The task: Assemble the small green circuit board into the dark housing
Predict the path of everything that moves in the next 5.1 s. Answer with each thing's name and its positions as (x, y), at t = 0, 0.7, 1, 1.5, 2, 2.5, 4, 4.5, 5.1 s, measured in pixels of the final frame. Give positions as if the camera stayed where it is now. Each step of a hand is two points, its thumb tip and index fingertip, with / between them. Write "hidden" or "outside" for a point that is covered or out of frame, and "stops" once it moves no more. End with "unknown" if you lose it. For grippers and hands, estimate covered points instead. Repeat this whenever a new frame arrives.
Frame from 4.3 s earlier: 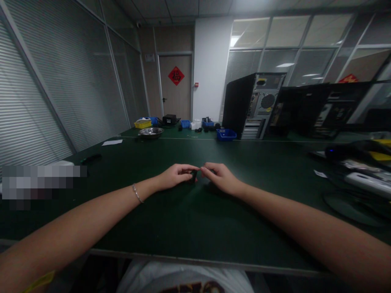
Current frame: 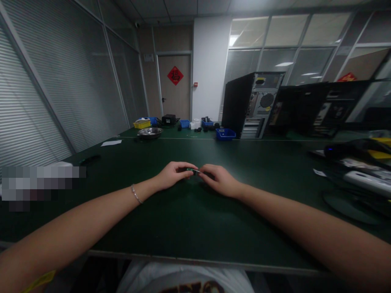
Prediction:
left hand: (193, 174)/(198, 169) (192, 174)/(198, 169) (193, 175)/(198, 169) (193, 175)/(198, 169) (194, 174)/(197, 170) (193, 174)/(197, 169) (194, 183)/(198, 177) (192, 177)/(195, 174) (192, 177)/(196, 173)

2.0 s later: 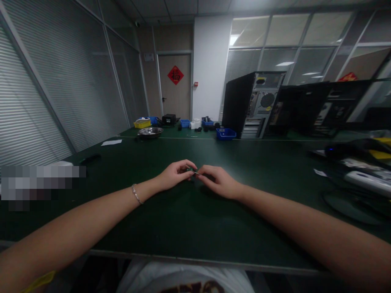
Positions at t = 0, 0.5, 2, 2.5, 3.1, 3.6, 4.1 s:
left hand: (194, 174)/(197, 170) (193, 174)/(197, 169) (194, 183)/(198, 177) (192, 177)/(195, 174) (193, 177)/(196, 173) stops

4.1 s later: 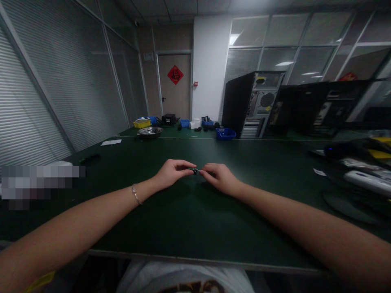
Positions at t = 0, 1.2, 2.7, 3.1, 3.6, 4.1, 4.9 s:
small dark housing with green circuit board: (194, 171) (192, 172) (193, 180) (193, 179) (193, 172) stops
left hand: (193, 173)/(197, 167) (192, 172)/(196, 169) (194, 188)/(197, 175) (194, 188)/(198, 175) (193, 180)/(197, 169) (195, 184)/(196, 171) (195, 176)/(197, 170)
right hand: (202, 174)/(200, 177) (202, 174)/(200, 177) (200, 188)/(194, 174) (201, 186)/(194, 175) (201, 182)/(197, 173) (200, 178)/(198, 169) (198, 179)/(193, 170)

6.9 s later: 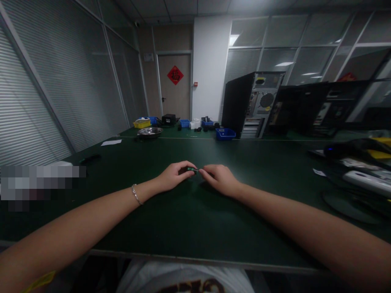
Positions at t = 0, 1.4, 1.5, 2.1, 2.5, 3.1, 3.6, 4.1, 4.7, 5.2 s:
right hand: (201, 173)/(206, 180) (201, 174)/(206, 181) (201, 173)/(206, 181) (201, 173)/(206, 181) (201, 175)/(205, 181) (201, 174)/(205, 182) (201, 173)/(204, 179) (200, 178)/(200, 178) (200, 178)/(195, 175) (200, 177)/(200, 179)

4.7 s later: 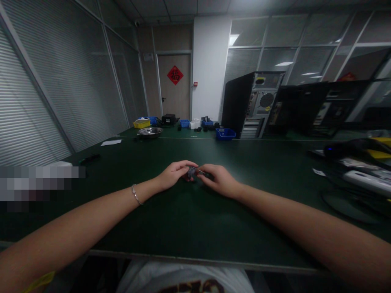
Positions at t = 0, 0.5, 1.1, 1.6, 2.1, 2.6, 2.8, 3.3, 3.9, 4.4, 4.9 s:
left hand: (191, 168)/(198, 167) (192, 170)/(195, 165) (192, 168)/(192, 163) (192, 168)/(192, 164) (192, 169)/(193, 166) (191, 170)/(196, 167) (191, 170)/(196, 167) (192, 172)/(196, 168) (188, 165)/(189, 161) (190, 165)/(194, 160) (193, 170)/(199, 166)
right hand: (200, 178)/(195, 175) (200, 177)/(200, 179) (200, 175)/(204, 181) (201, 173)/(205, 180) (201, 173)/(205, 180) (202, 174)/(204, 181) (201, 174)/(205, 181) (201, 175)/(204, 182) (201, 175)/(203, 182) (200, 176)/(204, 183) (201, 174)/(202, 180)

